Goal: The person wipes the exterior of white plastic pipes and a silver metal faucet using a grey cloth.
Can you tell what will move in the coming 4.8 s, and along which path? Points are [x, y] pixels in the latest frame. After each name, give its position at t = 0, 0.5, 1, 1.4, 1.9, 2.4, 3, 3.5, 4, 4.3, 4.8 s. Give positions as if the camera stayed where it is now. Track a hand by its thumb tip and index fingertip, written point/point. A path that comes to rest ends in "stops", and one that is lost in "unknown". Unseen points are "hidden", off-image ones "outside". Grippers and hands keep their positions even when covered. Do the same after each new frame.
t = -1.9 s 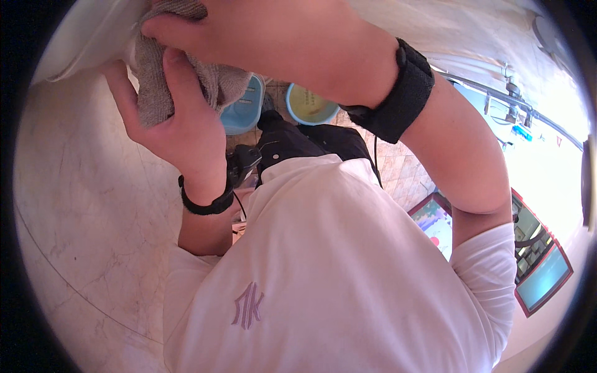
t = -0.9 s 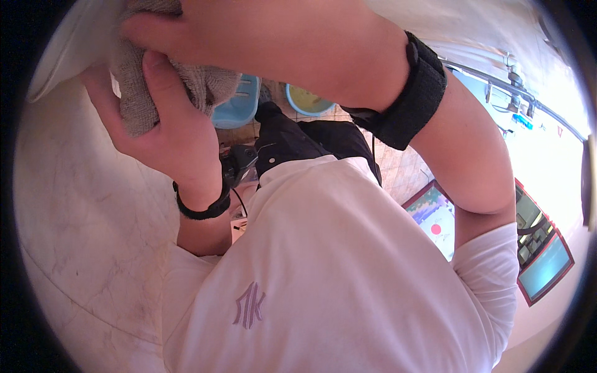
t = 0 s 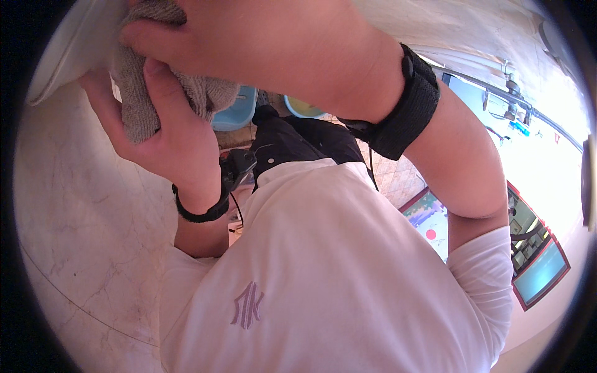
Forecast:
grey cloth: [166, 73] [171, 69] [172, 69] [174, 67] [172, 68] [168, 71] [167, 72] [175, 69] [176, 66] [186, 66] [197, 45]
left hand: [157, 49]/[106, 58] [158, 46]/[100, 55] [162, 43]/[105, 52] [166, 42]/[113, 47] [161, 44]/[103, 51] [160, 47]/[105, 55] [160, 42]/[105, 48] [160, 40]/[107, 52] [159, 45]/[108, 53] [180, 31]/[137, 32] [208, 30]/[105, 46]
right hand: [166, 13]/[185, 9] [163, 6]/outside [155, 13]/outside [155, 15]/outside [164, 6]/outside [151, 14]/[180, 2] [170, 15]/[196, 10] [155, 12]/[189, 3] [167, 7]/outside outside [175, 7]/outside

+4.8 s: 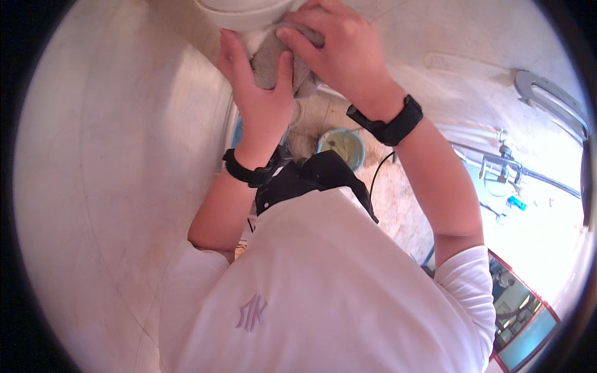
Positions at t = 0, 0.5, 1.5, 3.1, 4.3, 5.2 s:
grey cloth: [285, 60] [278, 113] [291, 29] [260, 159] [298, 47] [303, 61]
left hand: [290, 56]/[226, 27] [282, 100]/[260, 87] [287, 25]/[268, 5] [247, 187]/[228, 164] [303, 62]/[259, 37] [301, 77]/[265, 57]
right hand: [290, 31]/[299, 27] [292, 95]/[285, 85] [307, 12]/outside [297, 136]/[287, 136] outside [300, 4]/outside

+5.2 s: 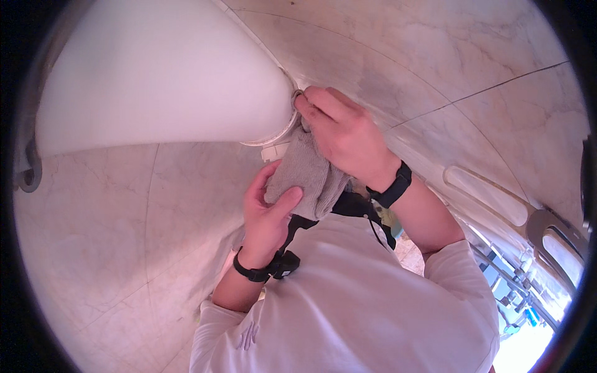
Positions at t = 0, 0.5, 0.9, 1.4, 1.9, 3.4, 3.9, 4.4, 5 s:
grey cloth: [305, 170] [282, 189] [275, 199] [274, 192] [239, 153] [219, 102] [228, 108] [67, 170] hidden
left hand: [301, 181]/[288, 152] [272, 193]/[263, 163] [268, 200]/[258, 172] [266, 190]/[262, 165] [236, 160]/[212, 131] [224, 127]/[138, 83] [234, 114]/[152, 77] unknown
right hand: [316, 116]/[301, 98] [295, 156]/[282, 131] [287, 165]/[277, 142] [294, 163]/[283, 133] [268, 160]/[267, 126] [244, 115]/[304, 44] [248, 113]/[304, 40] unknown

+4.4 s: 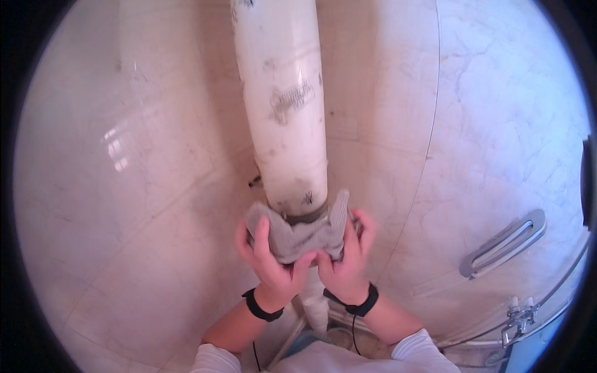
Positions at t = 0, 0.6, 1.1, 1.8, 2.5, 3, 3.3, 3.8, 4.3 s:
grey cloth: [298, 235] [280, 81] [285, 100] [287, 243] [303, 239] [286, 242] [303, 239] [283, 243] [284, 251]
left hand: [312, 247]/[257, 217] [267, 63]/[232, 41] outside [291, 243]/[268, 234] [309, 239]/[275, 230] [297, 244]/[259, 239] [314, 240]/[284, 237] [298, 248]/[267, 245] [294, 257]/[269, 248]
right hand: [311, 244]/[338, 208] [283, 64]/[310, 45] [285, 14]/[292, 21] [308, 245]/[302, 217] [322, 233]/[314, 210] [306, 242]/[297, 215] [328, 237]/[320, 209] [304, 252]/[292, 221] [300, 259]/[294, 233]

